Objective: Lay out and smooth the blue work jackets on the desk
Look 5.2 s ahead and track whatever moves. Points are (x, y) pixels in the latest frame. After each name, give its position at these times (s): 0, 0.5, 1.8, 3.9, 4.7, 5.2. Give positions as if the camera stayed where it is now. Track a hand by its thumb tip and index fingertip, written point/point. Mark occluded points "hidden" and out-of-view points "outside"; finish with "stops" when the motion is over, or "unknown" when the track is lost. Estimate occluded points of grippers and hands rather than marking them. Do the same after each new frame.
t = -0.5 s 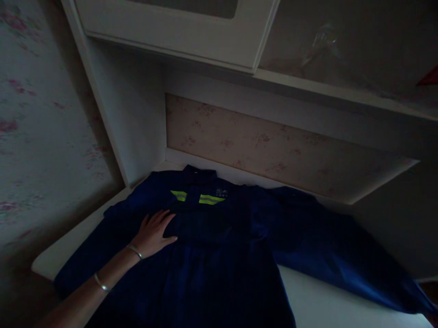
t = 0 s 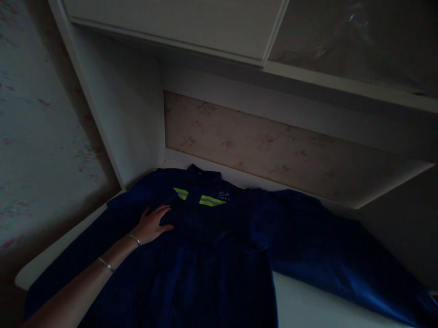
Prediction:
blue work jacket with reflective stripes: (192, 253) (187, 250) hidden (181, 216) (178, 238) (179, 241)
left hand: (171, 224)/(171, 208) (180, 253)/(180, 221) unknown

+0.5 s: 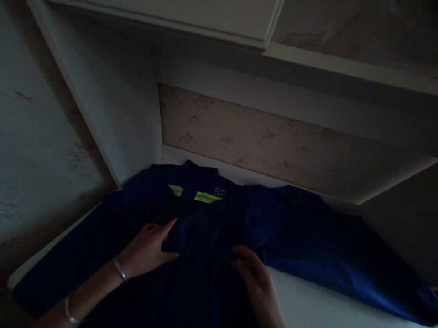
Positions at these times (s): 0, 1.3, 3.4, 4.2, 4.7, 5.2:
blue work jacket with reflective stripes: (185, 251) hidden (179, 216) (175, 239) (177, 242) (177, 234)
right hand: (240, 261)/(234, 248) (315, 278)/(315, 258) (229, 191)/(228, 190) unknown

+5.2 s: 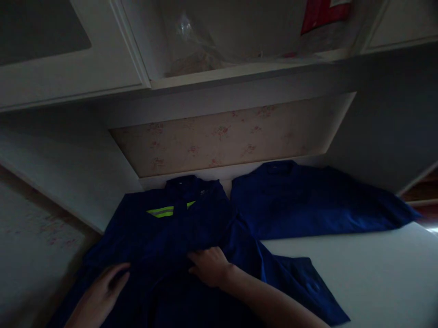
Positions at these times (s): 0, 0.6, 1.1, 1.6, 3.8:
blue work jacket with reflective stripes: (174, 255) (182, 247) (175, 243) (167, 239) (288, 271)
blue work jacket with reflective band: (301, 200) (301, 200) (301, 192) (266, 200) hidden
left hand: (124, 274)/(127, 268) (156, 249)/(153, 243) unknown
right hand: (190, 269)/(189, 258) (300, 237)/(287, 223) (292, 194)/(290, 192) (279, 220)/(265, 209) unknown

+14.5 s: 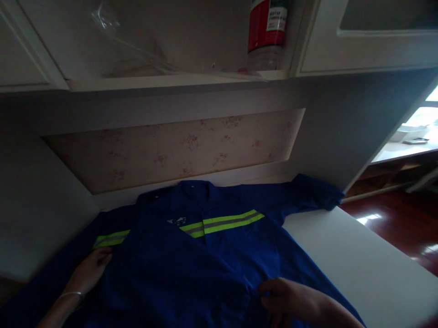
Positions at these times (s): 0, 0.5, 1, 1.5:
blue work jacket with reflective band: (205, 264) (207, 251) (209, 253) (203, 261)
left hand: (108, 251)/(112, 252) (181, 274)/(181, 253) unknown

